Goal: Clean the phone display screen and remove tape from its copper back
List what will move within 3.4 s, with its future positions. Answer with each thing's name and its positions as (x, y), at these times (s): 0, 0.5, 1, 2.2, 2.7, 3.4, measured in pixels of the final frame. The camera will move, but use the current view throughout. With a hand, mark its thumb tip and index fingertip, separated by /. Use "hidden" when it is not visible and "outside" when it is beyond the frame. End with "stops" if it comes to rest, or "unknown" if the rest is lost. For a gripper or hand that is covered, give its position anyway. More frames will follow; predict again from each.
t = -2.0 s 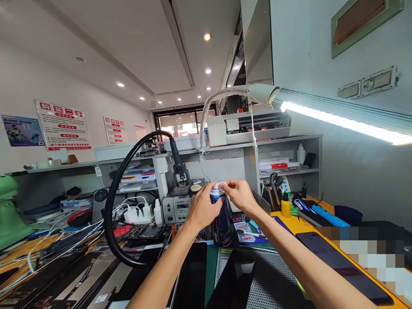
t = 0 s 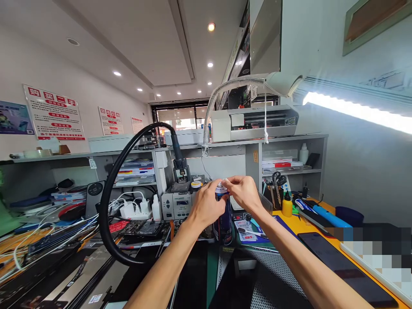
black phone display screen: (236, 284) (236, 284) (236, 284) (243, 292) (242, 285) (243, 284)
small white cleaning wipe: (223, 182) (223, 182) (225, 184) (270, 248) (260, 261) (256, 270)
left hand: (228, 192)/(226, 181) (228, 192)/(226, 182) (228, 193)/(225, 183) (254, 283)/(240, 253) (245, 288)/(237, 264) (250, 296)/(239, 262)
right hand: (223, 181)/(225, 182) (223, 181)/(224, 181) (224, 180)/(225, 179) (267, 247)/(273, 254) (256, 260)/(261, 269) (255, 268)/(258, 278)

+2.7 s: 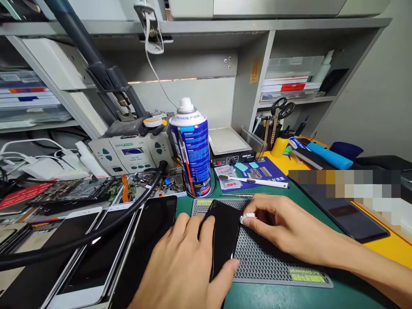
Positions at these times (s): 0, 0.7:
small white cleaning wipe: (247, 218) (242, 229)
right hand: (243, 218)/(247, 226) (241, 230)/(242, 238)

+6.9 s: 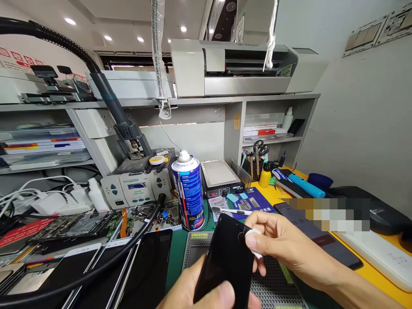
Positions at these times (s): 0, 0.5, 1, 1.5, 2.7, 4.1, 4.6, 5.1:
black phone display screen: hidden hidden (237, 283) (236, 285) (215, 285) (201, 260) (199, 268) (197, 275)
small white cleaning wipe: (254, 242) (254, 238) (243, 235) (239, 236) (215, 219) (186, 291) (197, 260) (208, 232)
right hand: (245, 238)/(252, 243) (248, 243)/(255, 246) (239, 236)/(264, 246) (237, 235)/(259, 243) (217, 218)/(215, 219) (198, 296)/(175, 293) (203, 270)/(188, 272) (212, 241)/(199, 236)

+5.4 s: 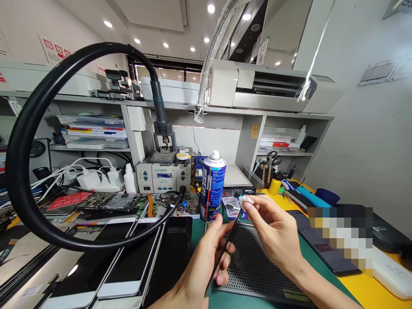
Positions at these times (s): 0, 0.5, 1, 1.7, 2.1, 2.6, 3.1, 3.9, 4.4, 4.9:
black phone display screen: (223, 252) (220, 248) (224, 241) (224, 252) (224, 243) (222, 243) (221, 242) (217, 238) (215, 234) (212, 228)
small white cleaning wipe: (245, 202) (224, 241) (227, 242) (242, 205) (222, 251) (212, 293) (211, 294) (211, 294) (220, 297) (231, 288)
left hand: (220, 214)/(238, 231) (227, 225)/(232, 246) (233, 228)/(235, 238) (230, 225)/(235, 234) (228, 221)/(232, 244) (225, 220)/(229, 250) (217, 213)/(235, 248) (211, 212)/(232, 244) (206, 205)/(234, 230) (200, 200)/(234, 214)
right hand: (245, 205)/(242, 202) (232, 245)/(222, 245) (233, 249)/(224, 248) (243, 209)/(240, 210) (231, 255)/(219, 255) (222, 294)/(206, 296) unknown

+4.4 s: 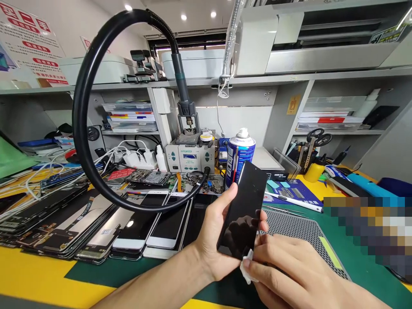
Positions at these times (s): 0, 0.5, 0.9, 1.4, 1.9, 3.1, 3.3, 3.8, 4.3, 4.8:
black phone display screen: (243, 212) (240, 206) (241, 208) (246, 212) (240, 202) (248, 208) (250, 210) (255, 211) (258, 217) (259, 220)
small white cleaning wipe: (248, 268) (261, 264) (265, 269) (276, 233) (267, 247) (276, 231) (280, 227) (289, 214) (307, 199) (316, 189)
left hand: (233, 184)/(265, 211) (227, 178)/(266, 195) (225, 178)/(270, 201) (232, 181)/(274, 201) (230, 177)/(262, 189) (235, 182)/(273, 198) (238, 184)/(279, 196) (242, 185)/(289, 221) (246, 189)/(295, 238) (250, 190)/(294, 249)
right hand: (259, 266)/(248, 272) (270, 264)/(259, 269) (280, 271)/(266, 276) (290, 242)/(278, 241) (278, 249)/(273, 254) (284, 235)/(278, 234) (287, 231)/(279, 229) (293, 220)/(290, 218) (308, 204)/(307, 199) (315, 193)/(312, 188)

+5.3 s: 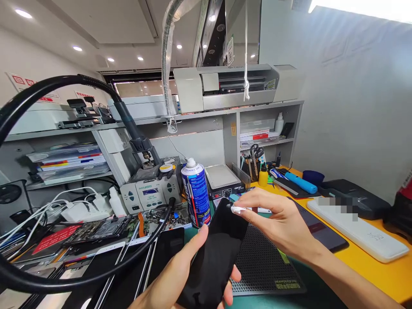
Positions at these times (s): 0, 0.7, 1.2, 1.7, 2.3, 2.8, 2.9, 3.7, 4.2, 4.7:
black phone display screen: (212, 256) (228, 264) (223, 265) (232, 265) (223, 261) (224, 263) (225, 263) (219, 273) (204, 257) (203, 257)
small white cleaning wipe: (238, 209) (245, 197) (235, 223) (243, 197) (246, 199) (236, 204) (234, 207) (227, 221) (208, 248) (211, 235)
left hand: (207, 224)/(240, 281) (211, 229)/outside (212, 229)/(249, 308) (214, 240)/(242, 296) (209, 227)/(245, 293) (210, 229)/(242, 294) (208, 230)/(238, 293) (205, 229)/(246, 298) (195, 219)/(227, 247) (195, 219)/(226, 250)
right hand: (239, 210)/(235, 211) (244, 193)/(243, 197) (234, 225)/(232, 224) (241, 194)/(241, 199) (247, 190)/(245, 198) (236, 205)/(233, 204) (235, 211)/(232, 210) (234, 221)/(220, 215) (228, 286)/(203, 242) (227, 282)/(206, 234)

